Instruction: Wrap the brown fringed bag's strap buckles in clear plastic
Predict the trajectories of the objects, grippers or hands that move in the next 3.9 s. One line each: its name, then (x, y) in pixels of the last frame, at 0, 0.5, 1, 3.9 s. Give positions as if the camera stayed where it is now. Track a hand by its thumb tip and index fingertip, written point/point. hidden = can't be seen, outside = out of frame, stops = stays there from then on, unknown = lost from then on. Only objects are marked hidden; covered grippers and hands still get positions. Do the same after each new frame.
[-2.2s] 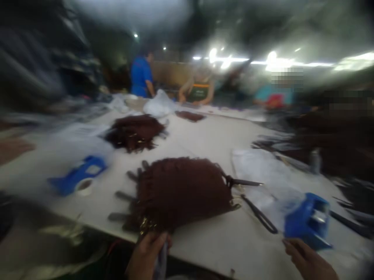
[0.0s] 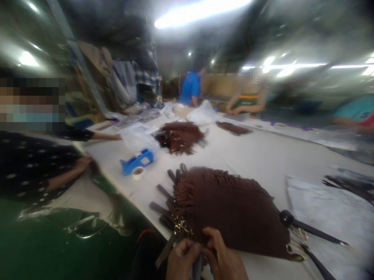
clear plastic sleeve: (198, 266) (200, 265) (198, 269) outside
left hand: (199, 241)/(197, 252) (200, 246)/(201, 249) (201, 247)/(203, 256) (200, 255)/(204, 266)
right hand: (207, 247)/(203, 234) (211, 250)/(206, 239) (210, 251)/(206, 246) unknown

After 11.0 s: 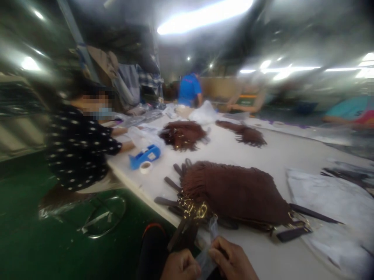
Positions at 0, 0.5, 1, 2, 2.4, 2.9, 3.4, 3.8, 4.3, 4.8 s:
clear plastic sleeve: (205, 262) outside outside outside (156, 279) outside (151, 279) (171, 233) (172, 264) (151, 277)
brown bag strap with gold buckle: (193, 227) (193, 227) (191, 227) (183, 231) (187, 229) (187, 229) (187, 227) (187, 219) (186, 226) (187, 237)
left hand: (200, 270)/(192, 275) outside (168, 273)/outside outside (156, 279)/outside (161, 278)/outside (149, 275)/outside (168, 231)/(171, 236) (170, 257)/(172, 270) (148, 272)/outside
right hand: (210, 250)/(214, 262) (201, 265)/(204, 274) (189, 239)/(192, 246) (170, 254)/(169, 258) (164, 266)/(166, 264) outside (180, 235)/(182, 232) (181, 228)/(184, 224) (179, 230)/(180, 241) (186, 234)/(183, 234)

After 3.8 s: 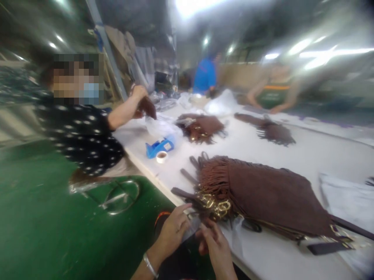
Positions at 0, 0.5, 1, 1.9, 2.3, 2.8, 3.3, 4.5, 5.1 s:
clear plastic sleeve: (192, 227) (196, 259) (174, 266) (181, 276) (182, 278) (186, 274) outside (222, 244) (228, 241)
brown bag strap with gold buckle: (209, 215) (211, 224) (212, 235) (211, 227) (211, 228) (211, 229) (212, 230) (227, 223) (231, 221)
left hand: (189, 225)/(192, 230) (194, 252)/(196, 264) (171, 261)/(175, 273) (176, 273)/outside (178, 272)/outside (181, 272)/outside (194, 274)/(198, 267) (222, 230)/(223, 227) (229, 220)/(228, 220)
right hand: (203, 223)/(203, 219) (203, 227)/(202, 236) (210, 231)/(205, 229) (198, 241)/(196, 240) (197, 243)/(196, 243) (198, 243)/(197, 241) (205, 241)/(199, 243) (232, 224)/(228, 219) (236, 224)/(228, 223)

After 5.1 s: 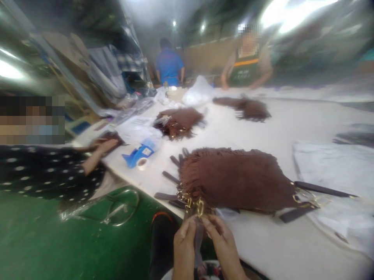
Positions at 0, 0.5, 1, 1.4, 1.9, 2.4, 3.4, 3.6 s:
clear plastic sleeve: (198, 238) (197, 231) (194, 218) (191, 218) (190, 219) (191, 234) (199, 224) (200, 229)
brown bag strap with gold buckle: (199, 219) (199, 214) (193, 210) (194, 209) (194, 209) (195, 212) (200, 210) (201, 215)
left hand: (196, 218)/(201, 215) (194, 211)/(200, 217) (187, 211)/(191, 213) (191, 206)/(194, 220) (189, 205)/(195, 212) (191, 208)/(200, 211) (198, 200)/(199, 204) (201, 198)/(201, 202)
right hand: (205, 219)/(202, 218) (211, 229)/(206, 212) (210, 212)/(194, 197) (202, 181)/(198, 185) (208, 203)/(200, 200) (210, 206)/(202, 205) (211, 211)/(202, 206) (207, 206)/(205, 209)

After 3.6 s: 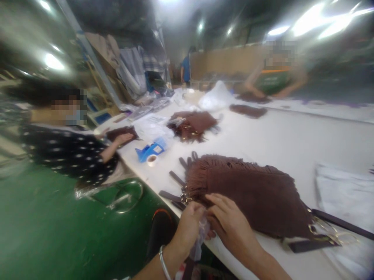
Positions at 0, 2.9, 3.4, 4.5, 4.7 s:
small clear plastic piece: hidden outside outside outside (373, 261)
left hand: (206, 205)/(204, 209) outside outside outside unknown
right hand: (211, 214)/(209, 217) outside outside outside (330, 251)/(333, 246)

